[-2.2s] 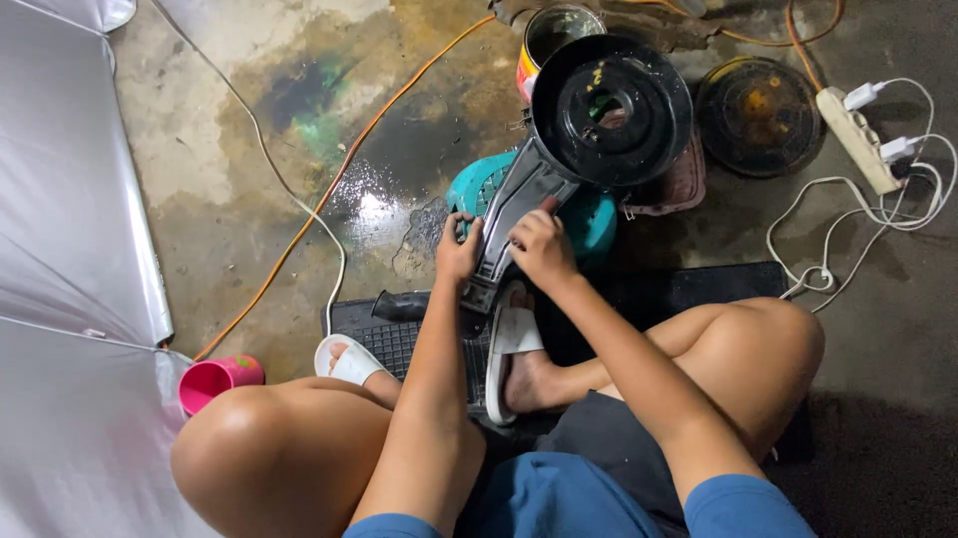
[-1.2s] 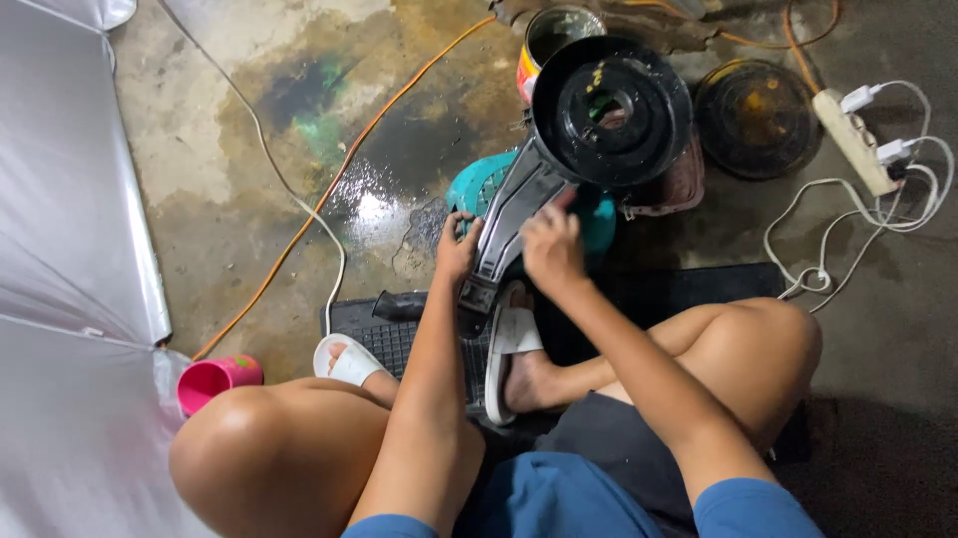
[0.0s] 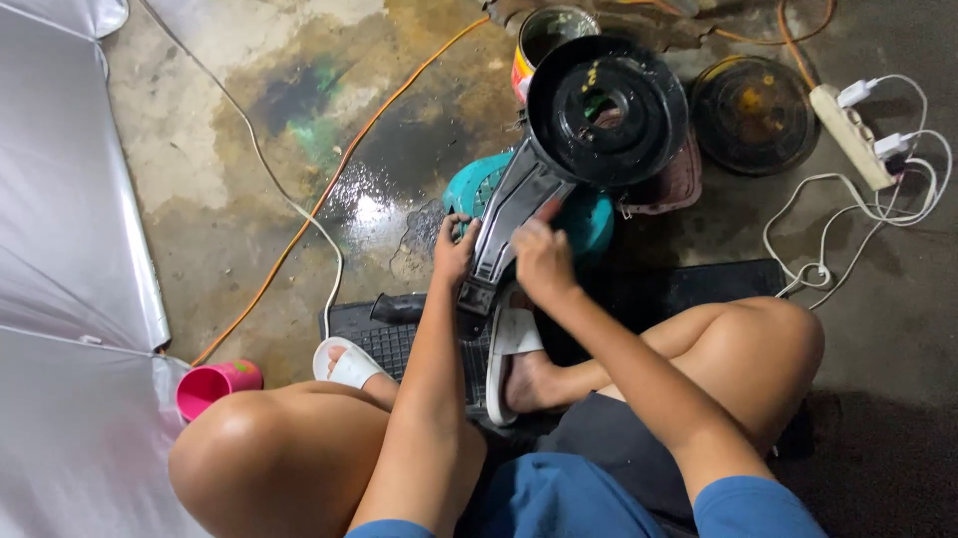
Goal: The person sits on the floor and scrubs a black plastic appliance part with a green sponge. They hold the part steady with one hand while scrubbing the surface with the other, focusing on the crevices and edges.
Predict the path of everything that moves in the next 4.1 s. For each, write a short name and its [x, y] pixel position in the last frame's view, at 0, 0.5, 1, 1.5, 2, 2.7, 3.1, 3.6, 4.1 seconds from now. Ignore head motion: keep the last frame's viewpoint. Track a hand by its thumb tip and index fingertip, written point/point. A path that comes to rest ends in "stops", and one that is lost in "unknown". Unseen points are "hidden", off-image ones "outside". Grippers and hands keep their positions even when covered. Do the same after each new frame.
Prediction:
small reddish-brown scrubbing pad: [546, 211] [551, 215] [541, 214] [550, 211] [533, 223] [551, 198] [562, 193] [539, 211] [572, 193]
right hand: [521, 247]/[511, 242] [518, 247]/[513, 241] [513, 251]/[506, 248] [521, 245]/[512, 240] [512, 260]/[505, 258] [525, 235]/[518, 228] [539, 226]/[523, 217] [525, 247]/[508, 243] [540, 208]/[535, 211]

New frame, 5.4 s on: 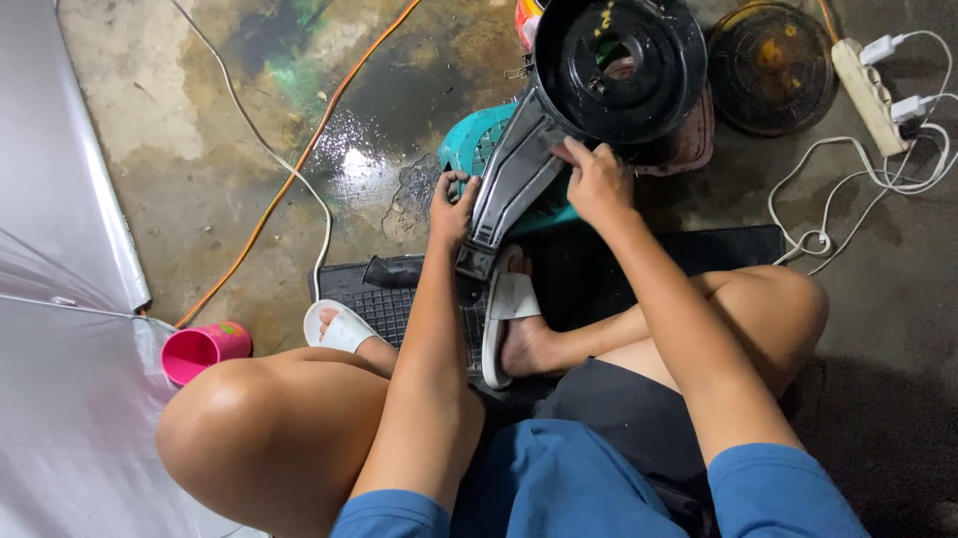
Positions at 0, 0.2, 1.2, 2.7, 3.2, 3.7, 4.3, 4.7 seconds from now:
small reddish-brown scrubbing pad: [563, 152] [553, 163] [550, 163] [556, 166] [544, 183] [565, 160] [560, 159] [528, 184]
left hand: [473, 173]/[464, 176] [472, 174]/[464, 176] [510, 186]/[474, 174] [515, 179]/[486, 163] [498, 172]/[488, 160] [500, 173]/[487, 159] [496, 175]/[485, 163] [492, 169]/[481, 157]
right hand: [576, 173]/[567, 144] [571, 181]/[555, 151] [560, 204]/[561, 150] [561, 198]/[565, 154] [548, 220]/[553, 171] [577, 191]/[575, 144] [568, 203]/[556, 153] [552, 219]/[539, 168]

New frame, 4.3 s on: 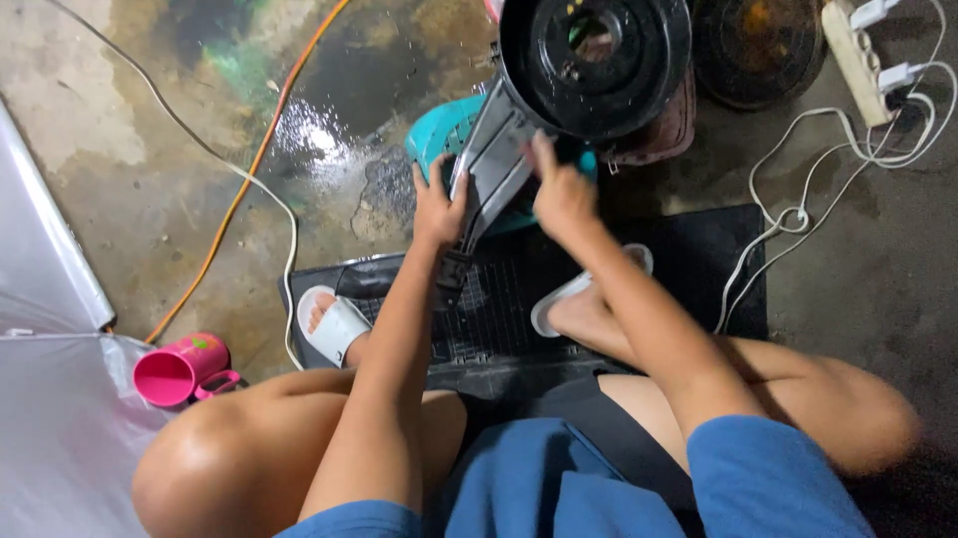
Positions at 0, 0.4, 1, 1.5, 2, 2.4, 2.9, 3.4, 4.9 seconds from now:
small reddish-brown scrubbing pad: [531, 154] [500, 183] [526, 167] [536, 158] [516, 175] [527, 159] [505, 191] [522, 176] [515, 169]
right hand: [543, 199]/[527, 147] [528, 218]/[510, 165] [550, 192]/[530, 146] [541, 174]/[535, 145] [538, 187]/[514, 164] [550, 169]/[526, 147] [508, 206]/[505, 178] [517, 188]/[513, 166] [514, 179]/[527, 169]

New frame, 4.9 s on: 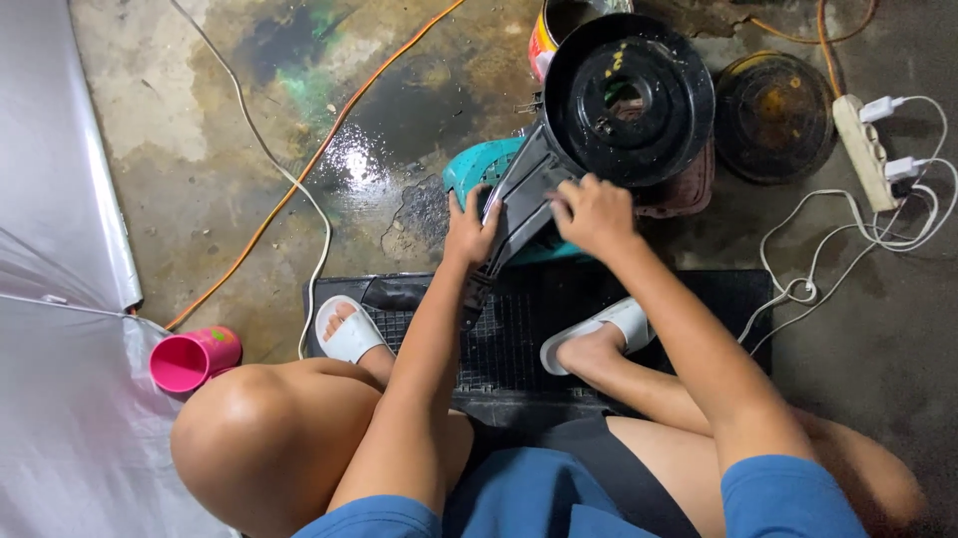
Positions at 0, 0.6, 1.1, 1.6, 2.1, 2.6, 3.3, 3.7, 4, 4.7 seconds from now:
small reddish-brown scrubbing pad: [555, 199] [554, 198] [562, 191] [547, 215] [553, 201] [551, 209] [550, 201] [534, 221] stops
right hand: [553, 207]/[567, 201] [549, 212]/[562, 199] [557, 196]/[568, 188] [542, 220]/[549, 212] [549, 207]/[559, 202] [544, 214]/[550, 207] [543, 207]/[562, 207] [529, 226]/[546, 220] stops

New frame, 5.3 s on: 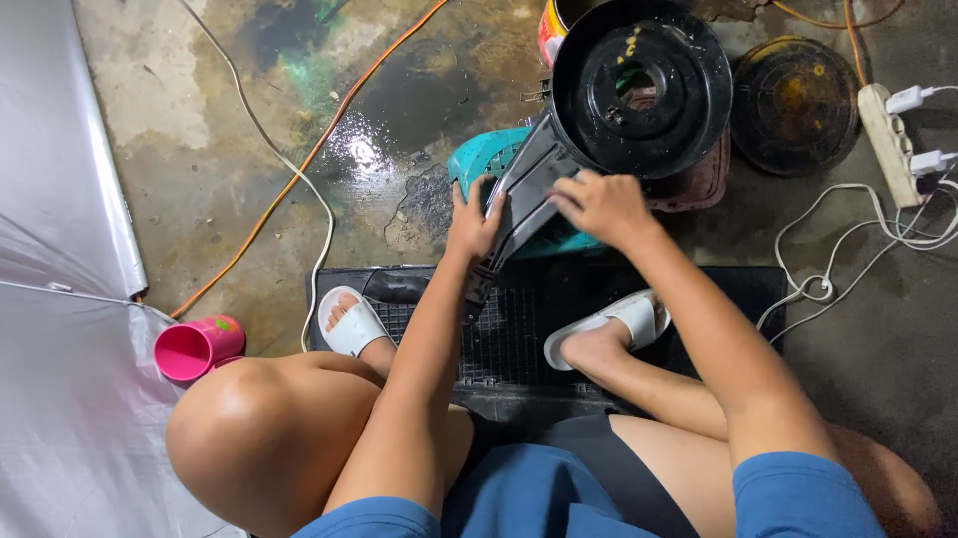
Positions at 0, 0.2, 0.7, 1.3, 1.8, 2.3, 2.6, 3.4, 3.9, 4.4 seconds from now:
black round housing with gray spout: [602, 140] [602, 140] [602, 141] [598, 150] [605, 161] [573, 198] [573, 197] [591, 183] [602, 163] [603, 155]
small reddish-brown scrubbing pad: [563, 197] [569, 185] [573, 184] [522, 235] [522, 266] [527, 263] [528, 264] [530, 271] [542, 258] [523, 272]
left hand: [504, 190]/[491, 175] [504, 189]/[492, 174] [502, 190]/[490, 176] [502, 190]/[490, 177] [517, 207]/[506, 188] [515, 216]/[510, 191] [502, 213]/[505, 199] [528, 237]/[512, 202] [529, 227]/[517, 204] [527, 226]/[516, 205]
right hand: [554, 200]/[562, 193] [566, 191]/[574, 182] [569, 190]/[573, 178] [523, 243]/[522, 222] [524, 273]/[518, 257] [529, 265]/[528, 255] [530, 268]/[529, 254] [537, 282]/[526, 260] [544, 268]/[538, 252] [525, 285]/[518, 273]

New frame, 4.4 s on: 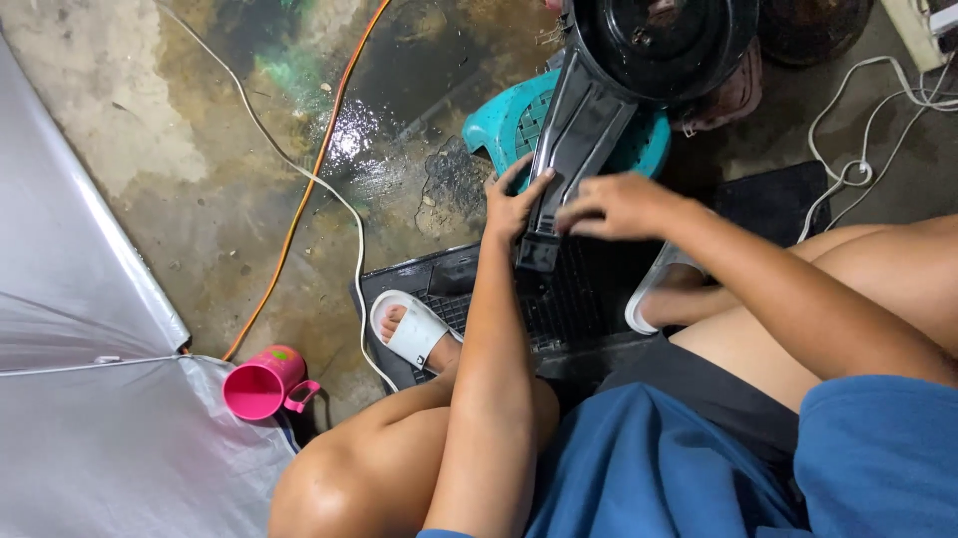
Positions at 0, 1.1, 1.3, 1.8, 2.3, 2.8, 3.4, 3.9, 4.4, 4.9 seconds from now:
black round housing with gray spout: [624, 72] [619, 69] [620, 70] [623, 56] [638, 54] [630, 70] [637, 51] [625, 54] [617, 62] [627, 52]
small reddish-brown scrubbing pad: [567, 223] [562, 217] [560, 226] [554, 217] [570, 215] [576, 188] [563, 214] [562, 208] [560, 195] [563, 197]
left hand: [559, 173]/[535, 153] [554, 181]/[534, 160] [553, 179]/[534, 159] [541, 165]/[521, 149] [542, 168]/[525, 149] [537, 164]/[526, 138] [537, 170]/[519, 153] [531, 176]/[512, 160] [532, 179]/[513, 165] [539, 174]/[521, 157]
right hand: [574, 236]/[561, 224] [566, 231]/[559, 217] [559, 240]/[554, 227] [568, 223]/[546, 208] [575, 228]/[559, 209] [586, 194]/[570, 183] [568, 226]/[552, 211] [567, 217]/[551, 208] [568, 203]/[550, 191] [569, 207]/[553, 199]

